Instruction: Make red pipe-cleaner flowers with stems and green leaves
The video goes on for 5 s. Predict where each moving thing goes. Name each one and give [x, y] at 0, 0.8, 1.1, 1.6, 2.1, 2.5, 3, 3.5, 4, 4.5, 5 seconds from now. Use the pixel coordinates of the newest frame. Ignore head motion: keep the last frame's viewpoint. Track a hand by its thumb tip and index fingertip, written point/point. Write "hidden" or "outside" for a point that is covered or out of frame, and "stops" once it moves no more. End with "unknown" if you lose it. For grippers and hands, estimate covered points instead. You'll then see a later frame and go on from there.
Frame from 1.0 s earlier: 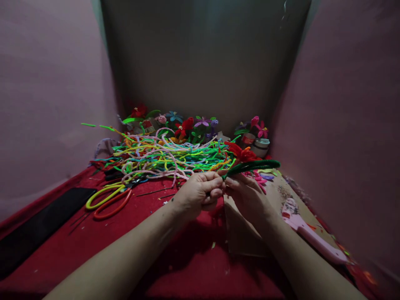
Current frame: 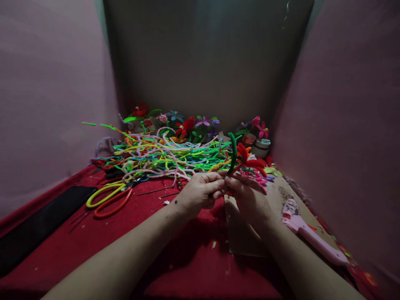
right hand: [227, 180]/[224, 176] [227, 179]/[222, 178] [228, 180]/[223, 178] [228, 181]/[222, 177] [228, 181]/[227, 184] [227, 182]/[224, 181] [227, 179]/[227, 182] [229, 179]/[225, 178] [226, 180]/[223, 182] [225, 179]/[219, 180] [227, 181]/[224, 183]

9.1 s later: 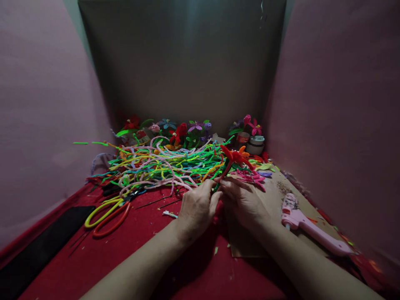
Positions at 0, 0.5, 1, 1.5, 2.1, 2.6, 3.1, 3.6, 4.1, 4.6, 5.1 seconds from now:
left hand: [219, 192]/[218, 189] [218, 186]/[221, 191] [220, 184]/[218, 191] [218, 191]/[221, 194] [219, 184]/[218, 191] [218, 187]/[219, 192] [219, 190]/[218, 191] [217, 186]/[219, 193] [220, 184]/[219, 193] [220, 184]/[221, 193] [217, 190]/[220, 194]

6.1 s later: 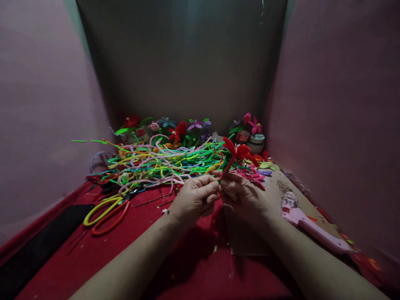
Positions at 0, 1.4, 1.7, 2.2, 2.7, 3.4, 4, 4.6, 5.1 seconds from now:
red pipe-cleaner flower with green leaf: [233, 157] [230, 158] [233, 160] [237, 164] [231, 156] [228, 156] [219, 164] [218, 172] [230, 160]
left hand: [220, 183]/[217, 191] [216, 182]/[216, 186] [219, 181]/[217, 186] [219, 190]/[221, 189] [219, 184]/[218, 190] [220, 182]/[217, 191] [215, 173]/[216, 178] [205, 174]/[200, 183] [222, 184]/[218, 180]
right hand: [223, 186]/[219, 181] [218, 185]/[218, 183] [221, 184]/[222, 183] [225, 186]/[225, 190] [221, 185]/[219, 182] [222, 185]/[221, 181] [216, 190]/[215, 189] [211, 195]/[207, 193] [222, 184]/[221, 186]

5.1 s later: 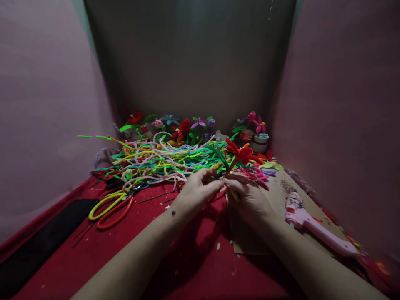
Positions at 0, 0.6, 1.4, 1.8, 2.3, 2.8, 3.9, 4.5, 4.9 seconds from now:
left hand: [226, 181]/[222, 177] [217, 184]/[219, 192] [226, 179]/[225, 190] [221, 188]/[222, 190] [223, 179]/[221, 186] [224, 179]/[225, 188] [224, 179]/[221, 187] [225, 182]/[224, 191] [224, 180]/[223, 190]
right hand: [227, 182]/[226, 183] [224, 183]/[223, 178] [229, 182]/[229, 185] [228, 182]/[232, 185] [226, 182]/[227, 182] [226, 181]/[227, 187] [231, 182]/[226, 180] [230, 183]/[232, 183] [227, 183]/[231, 190]

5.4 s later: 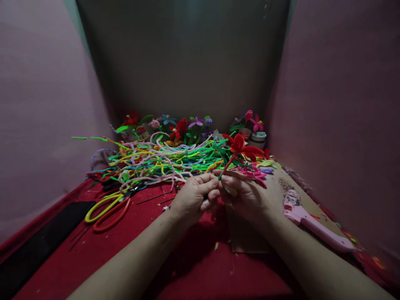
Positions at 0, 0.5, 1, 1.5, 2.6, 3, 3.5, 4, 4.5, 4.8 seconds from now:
left hand: [220, 178]/[220, 186] [220, 180]/[223, 190] [215, 184]/[218, 189] [219, 178]/[216, 186] [223, 182]/[219, 186] [218, 186]/[219, 186] [217, 181]/[215, 188] stops
right hand: [224, 180]/[220, 178] [224, 181]/[227, 184] [223, 180]/[218, 186] [221, 180]/[220, 181] [223, 180]/[222, 182] [217, 182]/[219, 184] [221, 181]/[217, 188] [221, 180]/[214, 177] [221, 180]/[213, 180] [222, 181]/[220, 183]

